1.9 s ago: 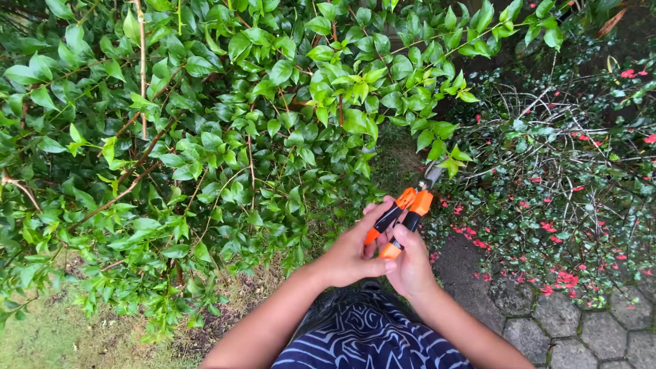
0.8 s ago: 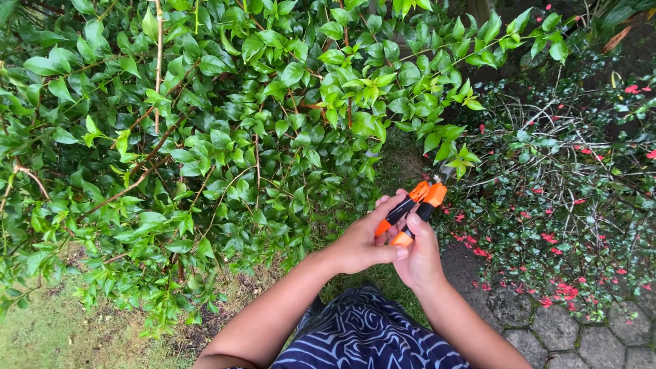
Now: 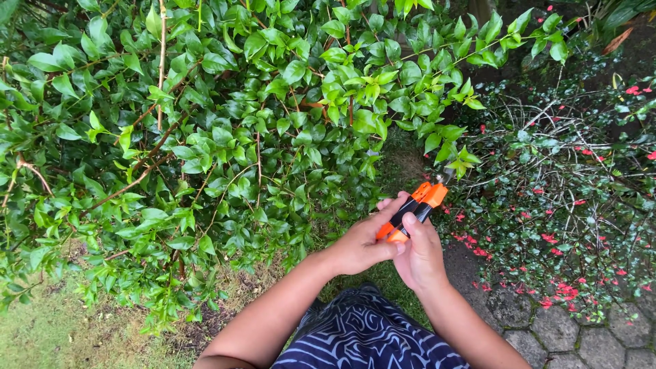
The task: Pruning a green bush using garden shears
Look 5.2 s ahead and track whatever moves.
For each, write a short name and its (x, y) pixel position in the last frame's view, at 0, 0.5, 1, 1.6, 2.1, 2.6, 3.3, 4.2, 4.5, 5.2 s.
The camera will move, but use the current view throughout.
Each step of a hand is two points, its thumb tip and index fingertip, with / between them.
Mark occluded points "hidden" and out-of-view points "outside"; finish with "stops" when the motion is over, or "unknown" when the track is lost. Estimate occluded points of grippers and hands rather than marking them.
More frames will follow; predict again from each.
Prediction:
orange and black garden shears: (422, 201) (418, 210) (412, 211) (415, 201) (421, 198) (419, 210) (414, 228) (415, 221) (420, 216) (424, 214)
left hand: (402, 245)/(405, 195) (393, 252)/(401, 203) (391, 262)/(391, 206) (396, 245)/(396, 195) (399, 242)/(405, 192) (402, 256)/(403, 203) (411, 293)/(387, 221) (418, 288)/(392, 218) (422, 282)/(396, 214) (427, 279)/(403, 213)
right hand: (404, 216)/(397, 199) (397, 227)/(393, 206) (399, 224)/(388, 217) (404, 214)/(391, 198) (406, 213)/(397, 200) (406, 218)/(394, 217) (404, 259)/(395, 224) (407, 253)/(397, 222) (412, 247)/(400, 217) (416, 245)/(401, 221)

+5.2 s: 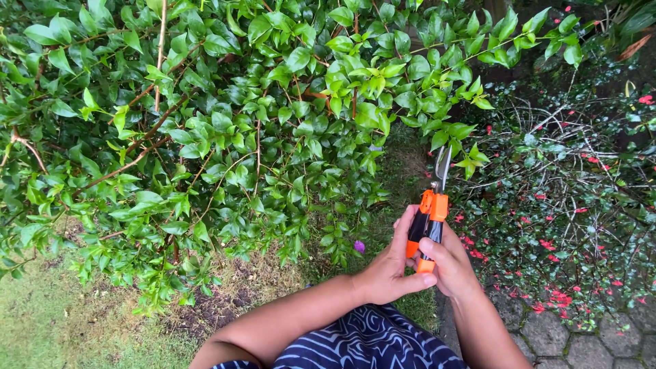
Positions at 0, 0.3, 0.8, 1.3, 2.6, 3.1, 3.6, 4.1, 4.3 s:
orange and black garden shears: (434, 211) (434, 209) (423, 215) (430, 218) (440, 205) (434, 202) (432, 215) (427, 200) (428, 195)
left hand: (432, 277)/(411, 208) (429, 271)/(412, 210) (420, 275)/(408, 222) (434, 288)/(413, 216) (440, 271)/(420, 198) (433, 262)/(416, 206) (435, 282)/(413, 215) (434, 263)/(409, 204) (434, 258)/(411, 198)
right hand: (422, 242)/(408, 216) (422, 237)/(415, 218) (408, 245)/(402, 221) (422, 250)/(407, 222) (425, 224)/(417, 217) (423, 232)/(415, 208) (422, 246)/(409, 223) (421, 226)/(405, 208) (416, 217)/(406, 212)

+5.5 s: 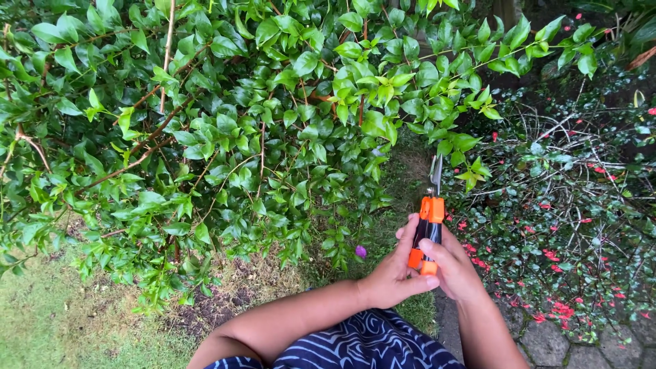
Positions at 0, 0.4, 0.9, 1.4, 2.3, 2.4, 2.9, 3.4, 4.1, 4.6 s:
orange and black garden shears: (432, 214) (436, 203) (437, 199) (425, 211) (414, 192) (419, 188) (422, 191) (416, 210) (435, 207) (438, 199)
left hand: (434, 279)/(415, 216) (439, 268)/(419, 208) (439, 261)/(421, 205) (421, 271)/(409, 214) (395, 245)/(396, 186) (396, 242)/(400, 184) (398, 235)/(404, 187) (401, 272)/(395, 210) (443, 274)/(410, 205) (449, 267)/(417, 202)
right hand: (422, 243)/(407, 226) (424, 225)/(411, 218) (425, 218)/(415, 212) (412, 239)/(402, 218) (410, 201)/(384, 196) (415, 198)/(388, 193) (411, 196)/(389, 196) (404, 221)/(389, 222) (430, 234)/(409, 221) (427, 220)/(419, 220)

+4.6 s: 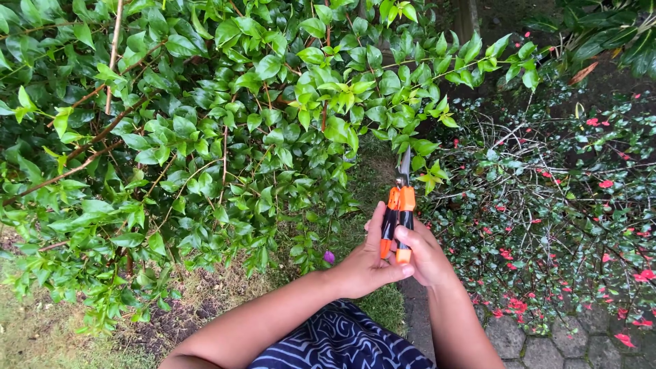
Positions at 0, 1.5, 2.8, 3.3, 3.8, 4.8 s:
left hand: (411, 272)/(381, 208) (400, 264)/(382, 209) (407, 258)/(383, 206) (401, 254)/(384, 205) (396, 268)/(376, 214) (405, 253)/(382, 199)
right hand: (390, 227)/(383, 227) (386, 232)/(377, 222) (389, 221)/(375, 217) (386, 220)/(376, 222) (380, 234)/(370, 231) (391, 214)/(369, 203)

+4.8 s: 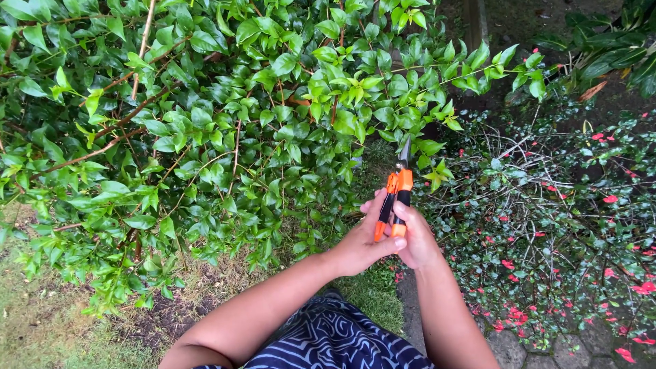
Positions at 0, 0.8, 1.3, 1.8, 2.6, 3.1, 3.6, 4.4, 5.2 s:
orange and black garden shears: (398, 188) (393, 192) (395, 187) (398, 179) (384, 201) (399, 187) (396, 191) (400, 183) (387, 207)
left hand: (408, 240)/(386, 192) (390, 245)/(382, 203) (397, 238)/(382, 192) (397, 230)/(385, 185) (388, 260)/(367, 206) (409, 243)/(380, 190) (405, 251)/(376, 197) (408, 240)/(384, 188) (391, 268)/(367, 206)
right hand: (395, 206)/(374, 197) (384, 205)/(370, 210) (384, 198)/(376, 208) (390, 183)/(370, 201) (373, 220)/(363, 213) (389, 204)/(376, 199) (387, 208)/(371, 206) (390, 189)/(382, 207) (374, 232)/(358, 220)

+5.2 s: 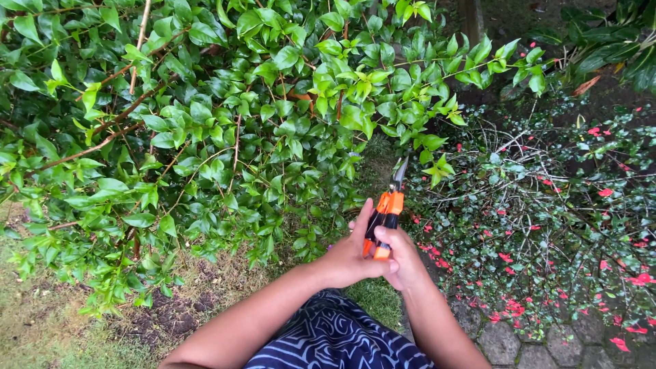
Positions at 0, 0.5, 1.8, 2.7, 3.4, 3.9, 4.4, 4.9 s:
orange and black garden shears: (390, 207) (402, 196) (384, 206) (393, 198) (406, 179) (403, 184) (395, 196) (403, 186)
left hand: (396, 269)/(369, 206) (415, 257)/(382, 193) (382, 262)/(368, 208) (378, 249)/(373, 186) (392, 220)/(390, 167) (379, 213)/(387, 175) (376, 239)/(378, 186) (386, 230)/(387, 181)
right hand: (377, 232)/(359, 220) (393, 219)/(373, 205) (369, 217)/(361, 220) (398, 214)/(360, 184) (415, 189)/(377, 166) (399, 195)/(378, 178) (396, 201)/(363, 187) (400, 191)/(373, 182)

